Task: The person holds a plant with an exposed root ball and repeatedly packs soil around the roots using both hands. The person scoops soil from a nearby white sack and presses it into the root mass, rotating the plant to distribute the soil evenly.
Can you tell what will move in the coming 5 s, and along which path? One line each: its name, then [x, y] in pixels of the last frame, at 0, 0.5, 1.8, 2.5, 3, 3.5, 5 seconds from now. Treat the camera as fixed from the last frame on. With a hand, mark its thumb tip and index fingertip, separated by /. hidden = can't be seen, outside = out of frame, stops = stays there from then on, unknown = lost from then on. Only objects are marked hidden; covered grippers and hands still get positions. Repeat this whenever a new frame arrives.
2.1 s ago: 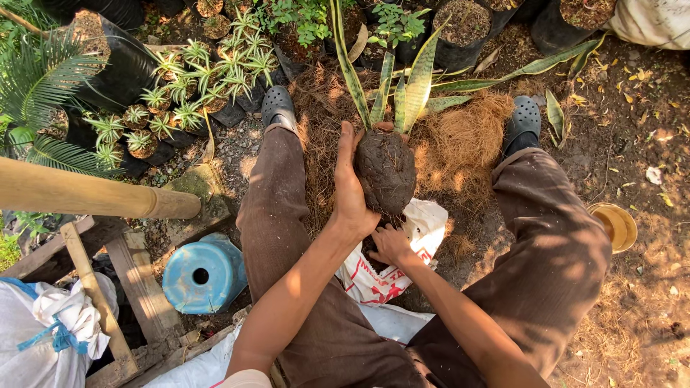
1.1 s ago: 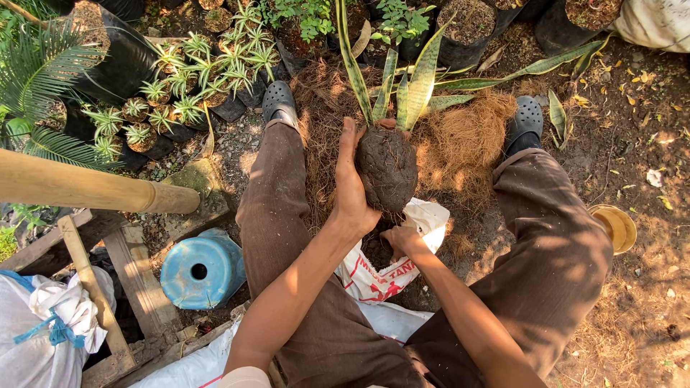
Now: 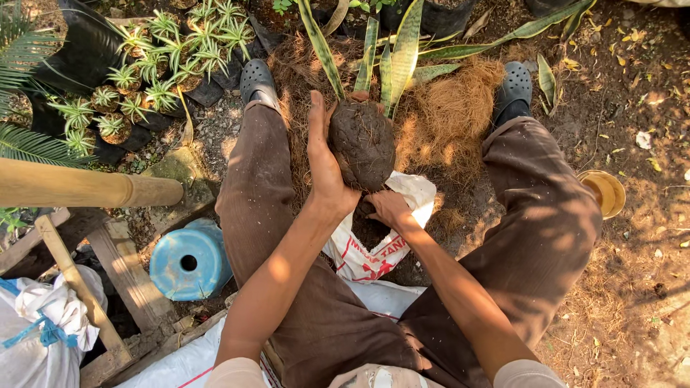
right hand: [367, 219]/[366, 201] [368, 214]/[365, 203] [356, 213]/[353, 205] [367, 199]/[370, 206] stops

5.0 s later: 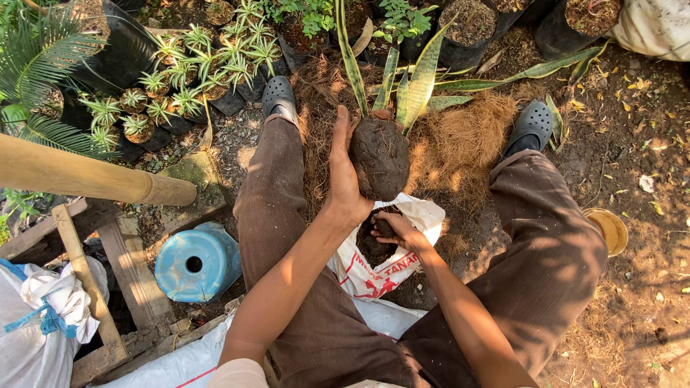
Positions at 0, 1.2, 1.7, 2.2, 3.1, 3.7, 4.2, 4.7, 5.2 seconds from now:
right hand: [378, 214]/[374, 221] [369, 222]/[369, 236] [373, 216]/[377, 234] [370, 219]/[369, 223] [375, 214]/[377, 230] [375, 214]/[372, 227] [370, 219]/[363, 224] [377, 215]/[376, 234] [368, 221]/[367, 231]

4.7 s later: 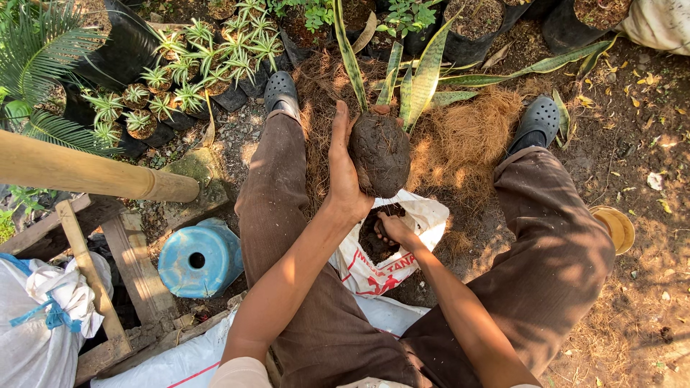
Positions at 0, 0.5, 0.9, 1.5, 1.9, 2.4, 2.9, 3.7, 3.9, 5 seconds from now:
snake plant with soil root ball: [381, 150] [381, 150] [381, 151] [386, 152] [386, 152] [385, 151] [379, 148] [393, 160] [399, 162] [404, 170]
clump of dark soil: [382, 230] [379, 233] [383, 229] [382, 228] [379, 229] [399, 206] [442, 158] hidden hidden hidden
left hand: [337, 108]/[385, 110] [337, 107]/[386, 110] [337, 108]/[387, 112] [342, 108]/[391, 114] [345, 110]/[391, 114] [346, 111]/[388, 112] [338, 114]/[376, 113] [385, 132]/[390, 123] [403, 137]/[404, 131] [415, 157]/[418, 146]
right hand: [379, 213]/[377, 232] [370, 219]/[369, 229] [379, 210]/[378, 231] [376, 212]/[378, 231] [373, 213]/[373, 228] [362, 220]/[367, 212] [454, 135]/[433, 139] [407, 172]/[407, 131] [420, 149]/[412, 120] [435, 137]/[411, 132]

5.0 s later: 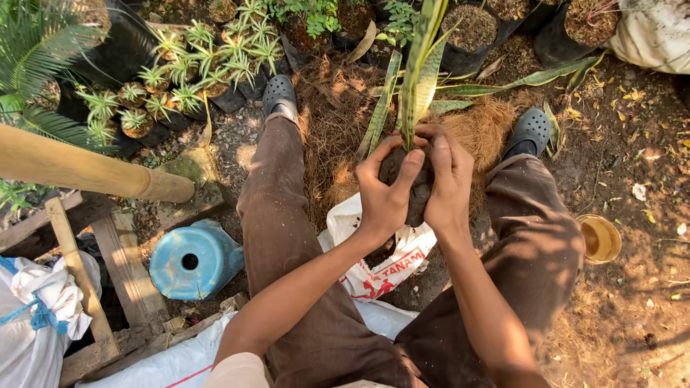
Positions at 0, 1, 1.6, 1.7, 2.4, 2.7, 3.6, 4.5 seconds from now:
snake plant with soil root ball: [408, 170] [414, 170] [429, 174] [420, 170] [410, 166] [407, 164] [410, 172] [399, 160]
left hand: [419, 157]/[421, 148] [414, 142]/[425, 143] [429, 151]/[431, 133] [421, 147]/[428, 132] [396, 138]/[408, 127] [391, 141]/[405, 127] [398, 146]/[415, 146] [385, 134]/[401, 127]
right hand: [439, 139]/[414, 134] [467, 129]/[414, 123] [471, 114]/[416, 117] [467, 117]/[412, 117] [428, 126]/[410, 134] [426, 115]/[406, 132] [440, 142]/[416, 127] [415, 111]/[381, 125]

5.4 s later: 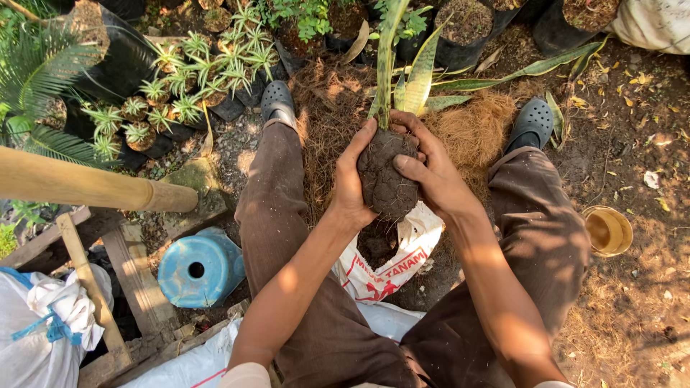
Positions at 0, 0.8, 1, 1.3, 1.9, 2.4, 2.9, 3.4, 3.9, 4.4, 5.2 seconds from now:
snake plant with soil root ball: [387, 168] [388, 161] [390, 164] [393, 172] [390, 166] [387, 160] [388, 159] [387, 155] [381, 153] stops
left hand: [367, 127]/[398, 131] [362, 125]/[383, 125] [361, 133]/[387, 130] [377, 132]/[405, 136] [370, 126]/[401, 131] [353, 128]/[371, 122] [355, 125]/[374, 120] [353, 119]/[376, 118] [354, 115]/[383, 118] [351, 117]/[383, 119] [356, 115]/[391, 121]
right hand: [397, 164]/[389, 119] [380, 180]/[387, 114] [383, 180]/[389, 114] [408, 172]/[395, 122] [399, 176]/[400, 107] [379, 190]/[386, 114] [376, 199]/[390, 113] [382, 206]/[392, 111] [392, 208]/[390, 113] [383, 208]/[384, 120] [390, 200]/[386, 124]

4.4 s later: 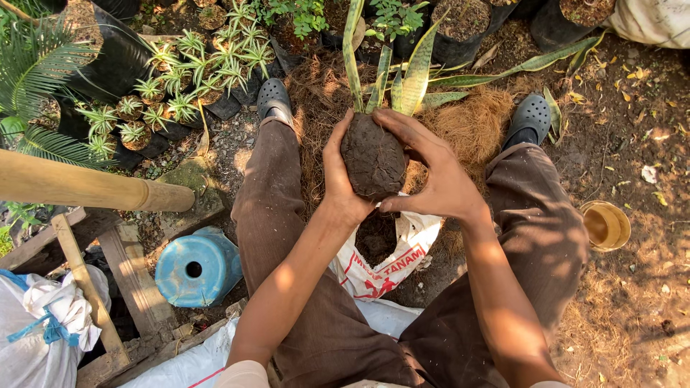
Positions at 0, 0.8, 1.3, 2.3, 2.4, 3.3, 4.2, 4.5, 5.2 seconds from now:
snake plant with soil root ball: [373, 152] [374, 152] [375, 157] [378, 159] [379, 159] [381, 156] [383, 161] [385, 164] [383, 175]
left hand: [346, 115]/[378, 117] [350, 113]/[387, 119] [353, 113]/[388, 118] [354, 115]/[389, 121] [355, 117]/[390, 122] [355, 116]/[384, 119] [356, 120]/[385, 120] [358, 125]/[384, 121] [356, 134]/[392, 142]
right hand: [379, 207]/[379, 118] [385, 200]/[381, 123] [393, 197]/[385, 127] [389, 204]/[390, 107] [388, 208]/[390, 107] [380, 206]/[393, 105] [383, 203]/[392, 114] [385, 196]/[394, 115] [402, 196]/[388, 121]

